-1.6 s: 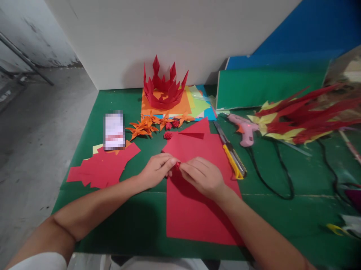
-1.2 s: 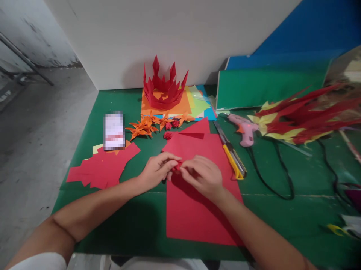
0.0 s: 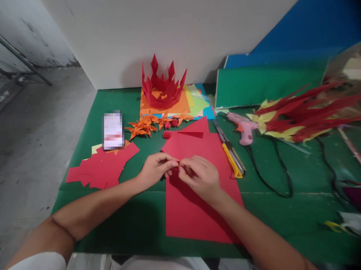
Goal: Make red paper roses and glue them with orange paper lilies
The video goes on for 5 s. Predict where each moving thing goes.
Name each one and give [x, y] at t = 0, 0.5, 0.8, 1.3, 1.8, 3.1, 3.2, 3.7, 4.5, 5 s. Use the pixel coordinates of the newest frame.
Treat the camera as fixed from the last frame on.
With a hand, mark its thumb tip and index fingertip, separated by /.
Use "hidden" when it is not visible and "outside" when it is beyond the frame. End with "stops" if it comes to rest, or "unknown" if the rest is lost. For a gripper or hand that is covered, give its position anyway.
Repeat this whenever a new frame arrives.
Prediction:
small red paper rose: [177, 165] [173, 167] [175, 167] [180, 162] [178, 164] [165, 142] [161, 139] [156, 138] stops
creased red paper square: [177, 146] [177, 146] [177, 146] [177, 146] [177, 146] [177, 146] [178, 147] [198, 138] [174, 156] [176, 158]
left hand: [181, 160]/[177, 164] [177, 156]/[172, 172] [179, 157]/[172, 159] [182, 166]/[182, 159] [179, 160]/[183, 160] [167, 148]/[162, 140] [164, 144]/[160, 135] [160, 141]/[160, 130] [170, 148]/[167, 145] [171, 150]/[163, 136]
right hand: [181, 164]/[181, 169] [179, 166]/[178, 173] [179, 165]/[179, 171] [186, 161]/[184, 167] [183, 163]/[182, 169] [178, 159]/[180, 147] [182, 157]/[181, 148] [198, 152]/[205, 141] [188, 159]/[189, 148] [183, 161]/[170, 161]

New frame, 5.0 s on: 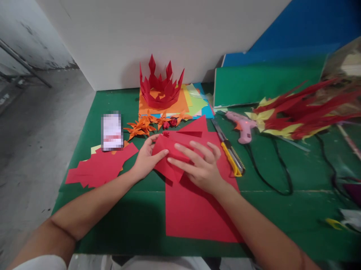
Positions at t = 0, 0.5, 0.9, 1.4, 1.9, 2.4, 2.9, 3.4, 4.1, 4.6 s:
creased red paper square: [174, 157] [176, 159] [178, 153] [176, 160] [181, 151] [181, 151] [182, 152] [182, 152] [180, 152] [182, 157]
left hand: [170, 149]/[162, 136] [168, 154]/[174, 151] [172, 156]/[178, 151] [175, 161]/[177, 162] [174, 156]/[168, 154] [173, 156]/[164, 146] [174, 153]/[168, 152] [173, 154]/[169, 153] [170, 152]/[164, 155] [171, 165]/[184, 159]
right hand: [182, 161]/[169, 161] [183, 161]/[171, 164] [180, 163]/[175, 163] [176, 160]/[182, 162] [176, 163]/[175, 158] [177, 159]/[178, 159] [178, 157]/[178, 157] [178, 157]/[178, 157] [182, 153]/[189, 165] [182, 154]/[187, 165]

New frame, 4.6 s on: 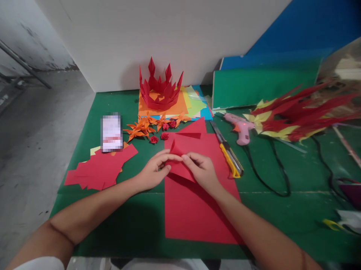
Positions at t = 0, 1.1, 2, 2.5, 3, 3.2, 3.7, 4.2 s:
creased red paper square: [181, 159] [177, 158] [175, 154] [177, 151] [178, 150] [179, 150] [178, 149] [175, 151]
left hand: [170, 167]/[183, 161] [164, 160]/[172, 159] [171, 162]/[179, 166] [167, 161]/[180, 166] [174, 166]/[178, 164] [174, 167]/[178, 164] [177, 166]/[173, 161] [177, 165]/[160, 135]
right hand: [181, 156]/[186, 167] [186, 156]/[190, 166] [178, 159]/[183, 163] [181, 156]/[188, 160] [187, 151]/[193, 159] [197, 145]/[200, 153] [193, 151]/[192, 143] [187, 153]/[192, 148]

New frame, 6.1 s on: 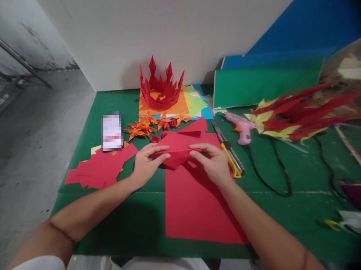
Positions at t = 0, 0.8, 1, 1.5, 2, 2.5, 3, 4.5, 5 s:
creased red paper square: [178, 151] [178, 156] [177, 159] [178, 162] [177, 168] [177, 168] [176, 164] stops
left hand: [169, 153]/[168, 147] [177, 162]/[171, 154] [177, 161]/[172, 157] [175, 162]/[175, 162] [175, 164]/[175, 166] [176, 165]/[175, 167] [175, 163]/[174, 163] [176, 162]/[170, 163] [176, 161]/[172, 158]
right hand: [190, 151]/[190, 147] [182, 161]/[181, 154] [180, 162]/[179, 157] [180, 161]/[178, 158] [180, 162]/[177, 164] [180, 163]/[180, 167] [178, 163]/[179, 162] [178, 161]/[176, 159] [179, 159]/[178, 158]

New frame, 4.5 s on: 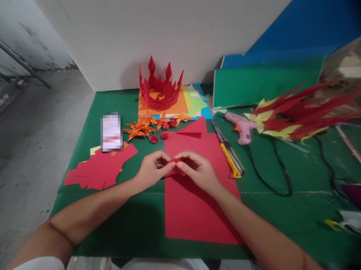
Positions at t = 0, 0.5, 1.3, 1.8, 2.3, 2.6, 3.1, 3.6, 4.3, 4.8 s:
creased red paper square: [175, 164] [175, 163] [174, 163] [175, 160] [174, 160] [177, 162] [177, 162] [177, 161] [177, 154] [179, 151]
left hand: [175, 163]/[170, 164] [176, 161]/[172, 158] [173, 158]/[175, 158] [170, 150]/[172, 148] [176, 162]/[174, 153] [178, 164]/[174, 157] [174, 152]/[178, 160] [171, 151]/[176, 154] [166, 151]/[171, 149] [172, 158]/[163, 157]
right hand: [177, 161]/[176, 160] [178, 160]/[178, 158] [178, 159]/[180, 162] [178, 161]/[178, 149] [184, 153]/[185, 156] [189, 150]/[188, 151] [186, 153]/[190, 144] [185, 153]/[188, 145] [190, 151]/[197, 154] [186, 154]/[190, 154]

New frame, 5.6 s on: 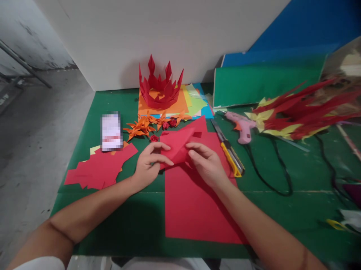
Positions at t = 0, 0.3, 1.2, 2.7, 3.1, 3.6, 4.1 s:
creased red paper square: [176, 148] [177, 152] [177, 152] [176, 156] [176, 157] [177, 166] [176, 164]
left hand: [161, 158]/[173, 166] [171, 165]/[171, 160] [173, 160]/[170, 158] [170, 157]/[167, 160] [169, 155]/[165, 158] [175, 163]/[173, 163] [174, 160]/[169, 160]
right hand: [189, 151]/[187, 147] [187, 152]/[189, 148] [180, 160]/[183, 155] [178, 164]/[179, 154] [181, 159]/[178, 152] [181, 159]/[178, 158] [177, 163]/[176, 161]

